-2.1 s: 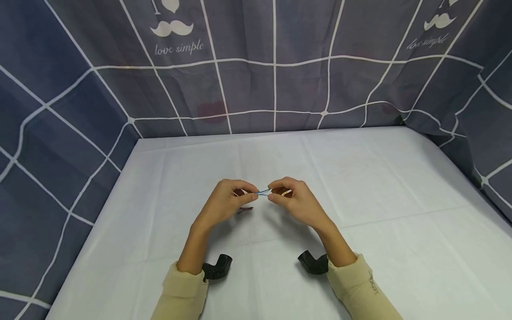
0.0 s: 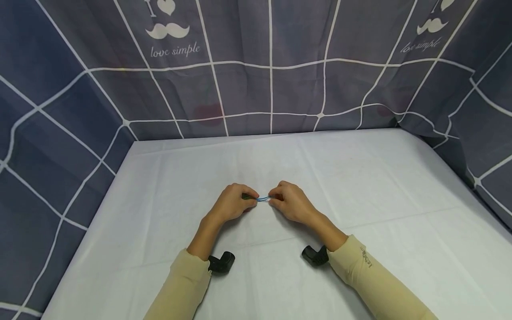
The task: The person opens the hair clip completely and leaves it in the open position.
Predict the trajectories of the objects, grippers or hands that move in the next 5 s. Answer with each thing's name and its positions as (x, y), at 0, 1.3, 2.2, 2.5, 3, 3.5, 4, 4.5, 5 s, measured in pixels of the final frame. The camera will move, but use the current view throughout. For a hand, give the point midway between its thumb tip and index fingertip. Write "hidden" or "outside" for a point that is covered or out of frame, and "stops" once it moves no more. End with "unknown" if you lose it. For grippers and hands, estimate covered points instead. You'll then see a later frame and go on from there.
orange snap hair clip: hidden hidden (281, 198) (282, 198) (282, 199) (282, 199) (283, 200) (283, 197) (277, 211)
left hand: (255, 202) (257, 201) (280, 200) (279, 201) (277, 201) (277, 202) (277, 203) (277, 201) (270, 216)
right hand: (267, 200) (276, 197) (284, 193) (285, 195) (286, 199) (287, 201) (287, 204) (288, 201) (280, 215)

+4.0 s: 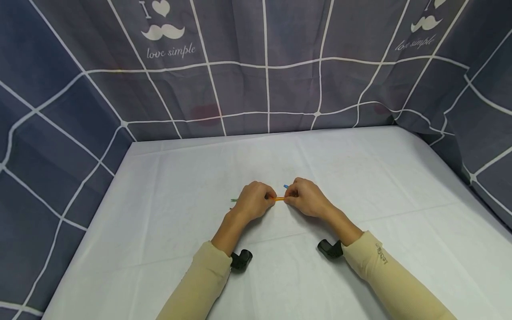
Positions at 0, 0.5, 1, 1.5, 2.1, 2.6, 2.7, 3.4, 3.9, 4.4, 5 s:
orange snap hair clip: (280, 198) (280, 196) (273, 210) (271, 220) (268, 223) (268, 224) (268, 225) (270, 230) (270, 233) (268, 227) (266, 223)
left hand: (274, 201) (274, 199) (266, 214) (265, 225) (264, 229) (264, 230) (265, 230) (265, 235) (266, 239) (264, 232) (260, 228)
right hand: (284, 203) (285, 200) (276, 213) (273, 227) (270, 229) (270, 229) (270, 229) (270, 235) (271, 237) (269, 233) (270, 227)

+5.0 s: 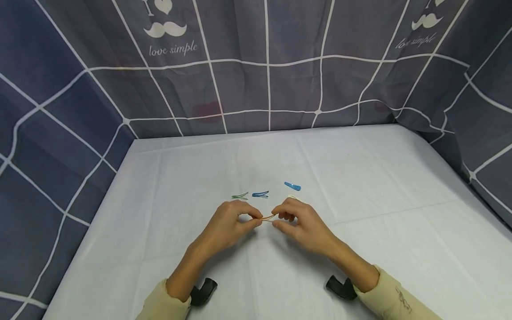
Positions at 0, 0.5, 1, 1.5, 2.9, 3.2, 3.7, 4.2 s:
orange snap hair clip: (266, 219) (265, 207) (264, 204) (262, 203) (261, 204) (261, 205) (265, 205) (265, 205)
left hand: (260, 224) (258, 212) (257, 207) (256, 206) (255, 208) (254, 207) (260, 204) (277, 201)
right hand: (270, 223) (269, 211) (268, 206) (266, 206) (267, 208) (267, 208) (268, 208) (289, 206)

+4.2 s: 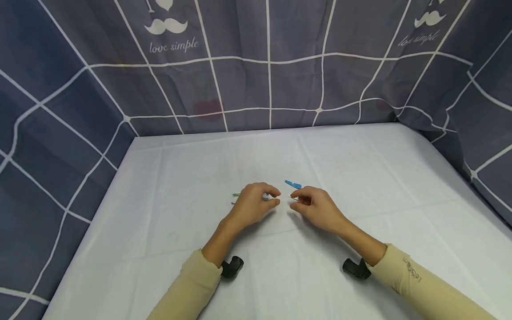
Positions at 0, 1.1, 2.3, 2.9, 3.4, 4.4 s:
cream snap hair clip: (294, 199) (296, 199) (295, 202) (298, 203) (294, 209) (293, 214)
left hand: (278, 200) (291, 195) (291, 202) (292, 205) (287, 214) (289, 218)
right hand: (289, 204) (300, 204) (300, 206) (302, 206) (296, 217) (297, 222)

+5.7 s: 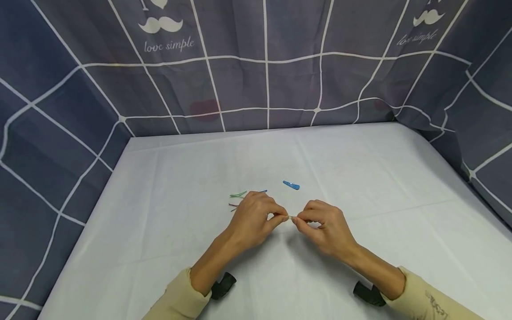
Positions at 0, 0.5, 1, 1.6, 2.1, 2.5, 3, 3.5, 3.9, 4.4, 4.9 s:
cream snap hair clip: (290, 217) (290, 215) (290, 213) (286, 205) (281, 191) (281, 190) (278, 192) (280, 193) stops
left hand: (286, 222) (285, 220) (282, 217) (278, 208) (274, 196) (274, 193) (272, 194) (272, 194) (272, 194) (272, 193) (278, 182)
right hand: (295, 226) (294, 223) (294, 218) (289, 209) (284, 194) (284, 193) (283, 193) (284, 195) (284, 196) (283, 195) (287, 188)

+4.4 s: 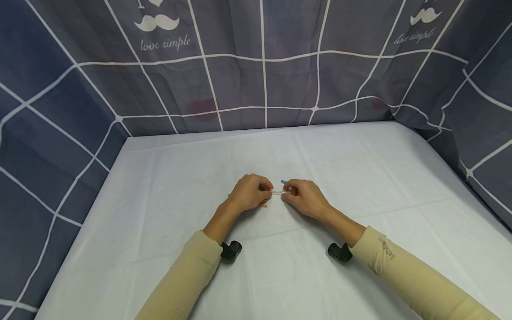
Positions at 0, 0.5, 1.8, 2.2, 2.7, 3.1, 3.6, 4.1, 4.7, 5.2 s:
light blue snap hair clip: (285, 182) (288, 184) (290, 187) (290, 187) (291, 186) (291, 184) (285, 189) (285, 214) (284, 222) (286, 226)
left hand: (270, 193) (276, 181) (283, 186) (283, 187) (284, 186) (283, 185) (280, 192) (280, 220) (278, 228) (279, 232)
right hand: (281, 195) (285, 188) (294, 188) (294, 189) (295, 190) (294, 187) (288, 194) (288, 221) (286, 229) (286, 232)

